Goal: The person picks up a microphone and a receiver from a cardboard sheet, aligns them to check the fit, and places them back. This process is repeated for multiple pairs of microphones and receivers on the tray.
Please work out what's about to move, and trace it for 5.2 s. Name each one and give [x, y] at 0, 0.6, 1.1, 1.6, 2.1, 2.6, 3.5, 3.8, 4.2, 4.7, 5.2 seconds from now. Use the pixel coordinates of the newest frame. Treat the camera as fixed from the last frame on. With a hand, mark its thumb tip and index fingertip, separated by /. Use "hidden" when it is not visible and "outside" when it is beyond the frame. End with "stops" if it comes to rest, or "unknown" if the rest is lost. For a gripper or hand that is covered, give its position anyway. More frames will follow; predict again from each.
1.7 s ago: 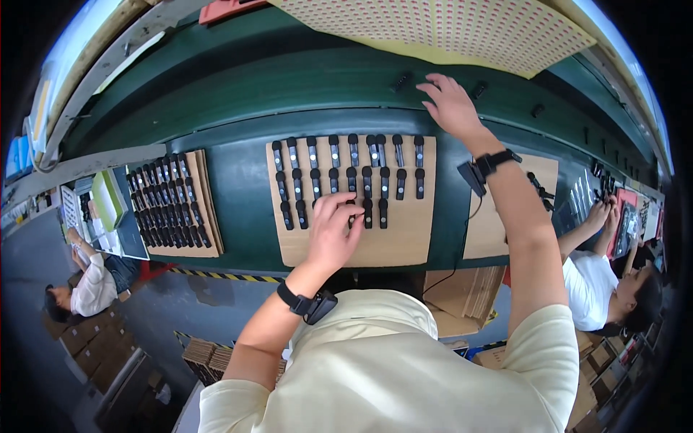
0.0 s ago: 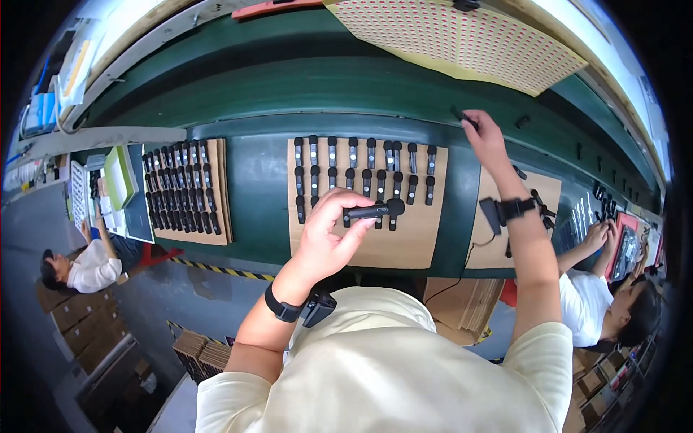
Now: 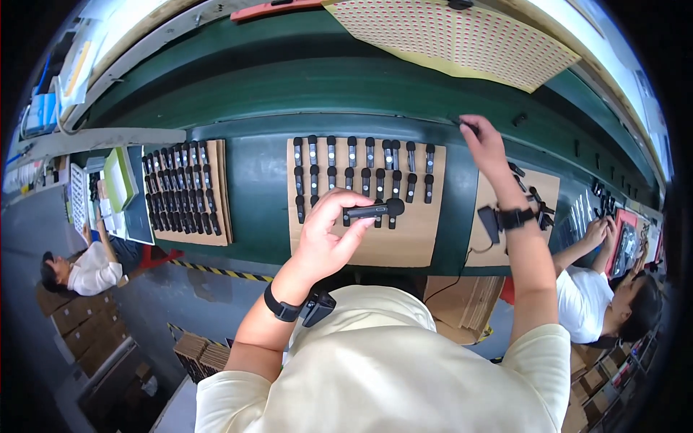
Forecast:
small black microphone: [374, 209] [361, 252] [346, 283] [341, 289] [349, 280] [375, 267] [405, 217] [405, 210] [405, 211] [409, 217] [409, 217]
small black microphone: [468, 126] [430, 303] [401, 346] [394, 358] [393, 359] [393, 296] [427, 225] [427, 215] stops
small black microphone: [520, 119] [520, 119] [520, 119] [520, 119] [520, 119] [520, 119] [520, 119] [520, 119] [520, 119] [436, 93] [456, 202]
left hand: [368, 221]/[366, 204] [356, 289]/[351, 266] [338, 319]/[338, 309] [334, 320]/[333, 313] [330, 306]/[342, 305] [370, 281]/[381, 270] [405, 243]/[413, 236] [408, 236]/[414, 229] [406, 240]/[413, 232] [375, 228]/[379, 221] [380, 218]/[381, 203]
right hand: [462, 128]/[462, 117] [427, 301]/[440, 277] [402, 327]/[421, 315] [394, 333]/[413, 323] [398, 326]/[414, 327] [392, 285]/[392, 273] [424, 244]/[422, 236] [423, 236]/[424, 228] [453, 179]/[456, 166] [438, 98]/[435, 86] [450, 191]/[444, 179]

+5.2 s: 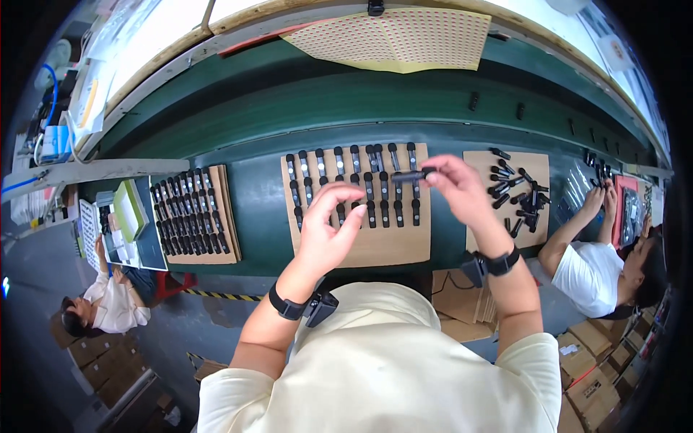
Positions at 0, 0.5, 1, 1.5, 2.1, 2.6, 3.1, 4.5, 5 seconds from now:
small black microphone: [414, 174] outside outside [300, 405] [286, 253] [303, 244] stops
small black microphone: [473, 102] [473, 102] [473, 102] [473, 102] [473, 102] [473, 102] [473, 102] [473, 102] [379, 91]
small black microphone: [520, 110] [520, 110] [520, 110] [520, 110] [520, 110] [520, 110] [520, 110] [366, 165] [364, 171]
left hand: [364, 211]/[363, 197] [380, 265]/[378, 248] [369, 274]/[363, 262] [366, 273]/[363, 259] [308, 241]/[301, 232] [315, 245]/[305, 244] [315, 244]/[303, 241] [369, 168]/[364, 161] [357, 191]/[351, 182]
right hand: [427, 178]/[420, 168] [398, 264]/[403, 242] [381, 263]/[384, 246] [376, 254]/[365, 240] [371, 248]/[362, 227] [385, 239]/[377, 220] [392, 242]/[386, 223] [421, 123]/[420, 116] [370, 112]/[367, 98]

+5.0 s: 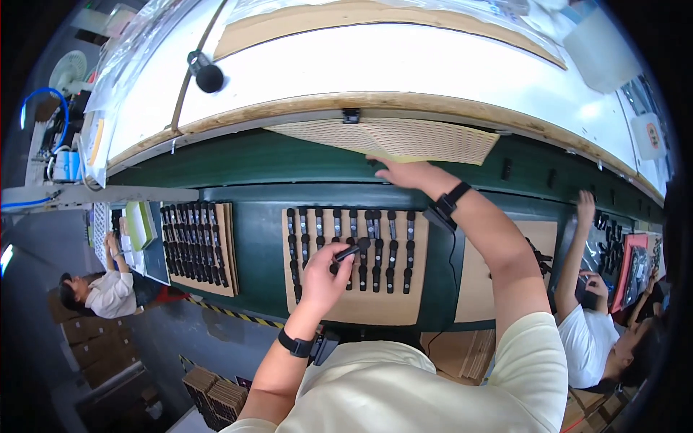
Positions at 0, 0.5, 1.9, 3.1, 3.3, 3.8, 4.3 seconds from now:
small black microphone: [377, 165] [377, 160] [269, 406] [318, 312] [317, 303] [323, 299] [323, 300]
small black microphone: [351, 250] [332, 258] [252, 367] [302, 302] [306, 297] [311, 293] hidden
left hand: [348, 257]/[344, 248] [341, 264]/[337, 252] [280, 345]/[274, 336] [311, 309]/[311, 303] [314, 309]/[315, 305] [316, 312]/[320, 306] [319, 305]/[321, 300]
right hand: [376, 170]/[374, 154] [389, 162]/[385, 152] [333, 359]/[338, 353] [335, 313]/[335, 306] [334, 312]/[332, 307] [337, 312]/[332, 308] [354, 312]/[349, 302]

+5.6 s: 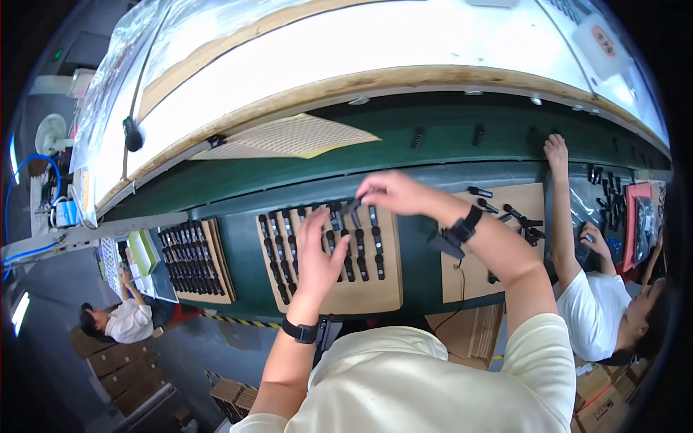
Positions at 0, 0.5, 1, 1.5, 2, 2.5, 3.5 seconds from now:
small black microphone: [352, 205] [349, 258] [327, 283] [260, 375] [232, 382] [226, 398] [300, 307]
small black microphone: [417, 137] [417, 137] [408, 189] [342, 343] [309, 359] [283, 359] [329, 300]
left hand: [334, 229]/[328, 218] [351, 264]/[345, 252] [345, 279]/[337, 263] [305, 335]/[295, 326] [276, 341]/[269, 337] [278, 353]/[262, 348] [319, 304]/[318, 298]
right hand: [363, 203]/[357, 198] [412, 146]/[403, 136] [407, 198]/[405, 182] [353, 337]/[357, 325] [323, 351]/[322, 350] [305, 348]/[293, 345] [344, 304]/[341, 297]

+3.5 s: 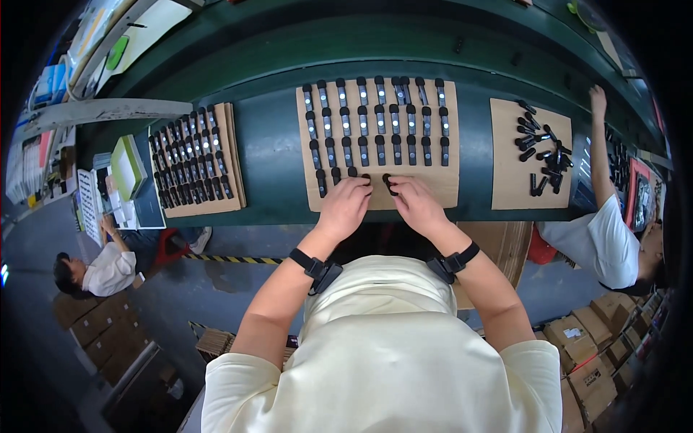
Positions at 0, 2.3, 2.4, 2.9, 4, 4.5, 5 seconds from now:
small black microphone: [458, 44] [417, 88] [428, 104] [420, 129] [373, 226] [365, 230] [376, 200]
small black microphone: [515, 58] [515, 58] [515, 58] [462, 53] [460, 231] [420, 248] [406, 214]
left hand: [366, 196]/[368, 187] [418, 102]/[415, 89] [427, 115]/[420, 101] [419, 142]/[415, 125] [380, 235]/[371, 215] [356, 242]/[361, 226] [375, 213]/[383, 194]
right hand: [396, 197]/[395, 187] [434, 79]/[429, 76] [441, 101]/[433, 95] [467, 57]/[461, 47] [445, 232]/[466, 210] [419, 246]/[439, 226] [410, 220]/[405, 201]

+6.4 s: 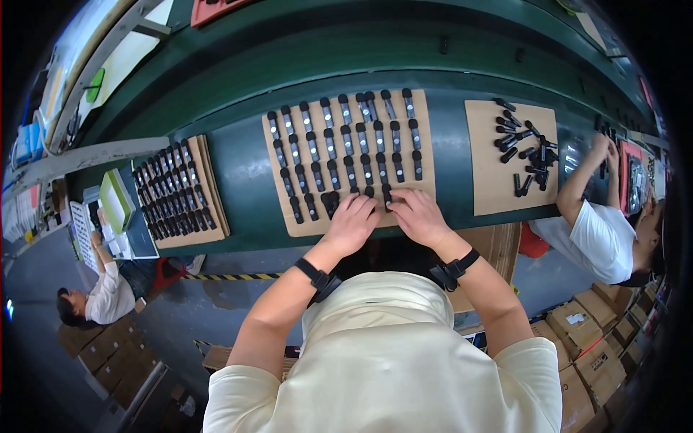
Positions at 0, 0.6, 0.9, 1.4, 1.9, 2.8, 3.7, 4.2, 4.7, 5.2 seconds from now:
small black microphone: [444, 44] [429, 47] [423, 49] [426, 153] [409, 254] [386, 258] [403, 197] stops
small black microphone: [519, 56] [519, 56] [519, 56] [519, 56] [519, 56] [519, 56] [519, 56] [465, 42] [430, 37] [436, 50]
left hand: [371, 222]/[377, 213] [355, 213]/[356, 205] [339, 205]/[341, 198] [380, 178]/[377, 165] [388, 224]/[385, 205] [373, 230]/[376, 216] [336, 205]/[335, 192] [350, 189]/[348, 177] [339, 192]/[335, 182] [351, 174]/[346, 161]
right hand: [399, 215]/[394, 208] [433, 52]/[428, 42] [429, 54]/[426, 46] [434, 156]/[428, 141] [415, 218]/[410, 194] [393, 203]/[379, 191] [405, 189]/[407, 179] [413, 174]/[414, 162] [419, 50]/[427, 46] [430, 77]/[424, 73]

